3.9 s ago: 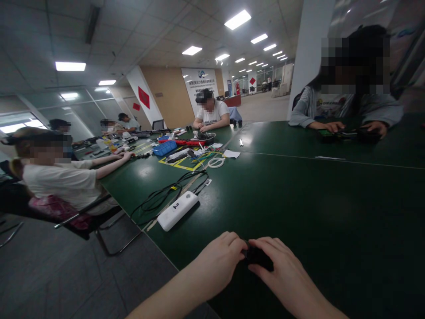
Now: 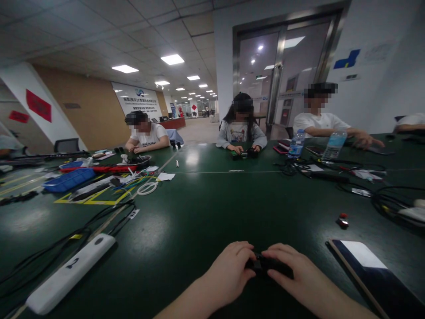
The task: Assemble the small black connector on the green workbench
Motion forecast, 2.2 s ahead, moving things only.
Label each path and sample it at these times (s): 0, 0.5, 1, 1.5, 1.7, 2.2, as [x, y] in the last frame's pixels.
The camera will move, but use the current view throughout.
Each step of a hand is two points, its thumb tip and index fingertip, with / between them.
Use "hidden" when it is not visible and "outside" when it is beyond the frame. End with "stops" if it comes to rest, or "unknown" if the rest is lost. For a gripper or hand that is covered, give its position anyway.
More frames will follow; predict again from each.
small black connector body: [258, 263] [249, 263] [247, 259] stops
small metallic connector insert: hidden hidden hidden hidden [258, 256] [282, 227]
left hand: [253, 278]/[258, 264] [250, 278]/[254, 255] [247, 271]/[251, 249] stops
right hand: [272, 269]/[260, 260] [264, 270]/[254, 267] [262, 268]/[252, 266] [263, 270]/[253, 267] [264, 257]/[258, 255] [286, 231]/[283, 224]

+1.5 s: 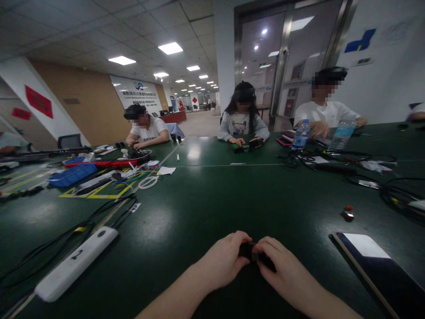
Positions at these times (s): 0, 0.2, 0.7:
small metallic connector insert: hidden [258, 248] [284, 219]
right hand: [263, 262]/[253, 259] [265, 249]/[259, 247] [288, 224]/[285, 217]

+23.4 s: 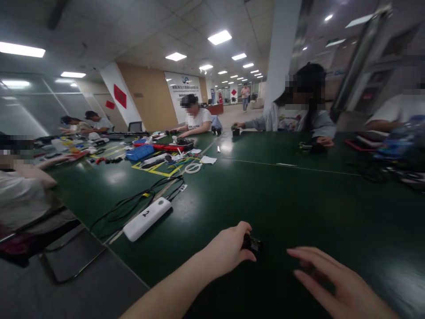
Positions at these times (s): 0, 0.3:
small black connector body: [252, 244] [304, 262]
left hand: [254, 262]/[253, 233] [300, 277]/[305, 254]
right hand: [303, 273]/[292, 260] [321, 274]/[306, 268]

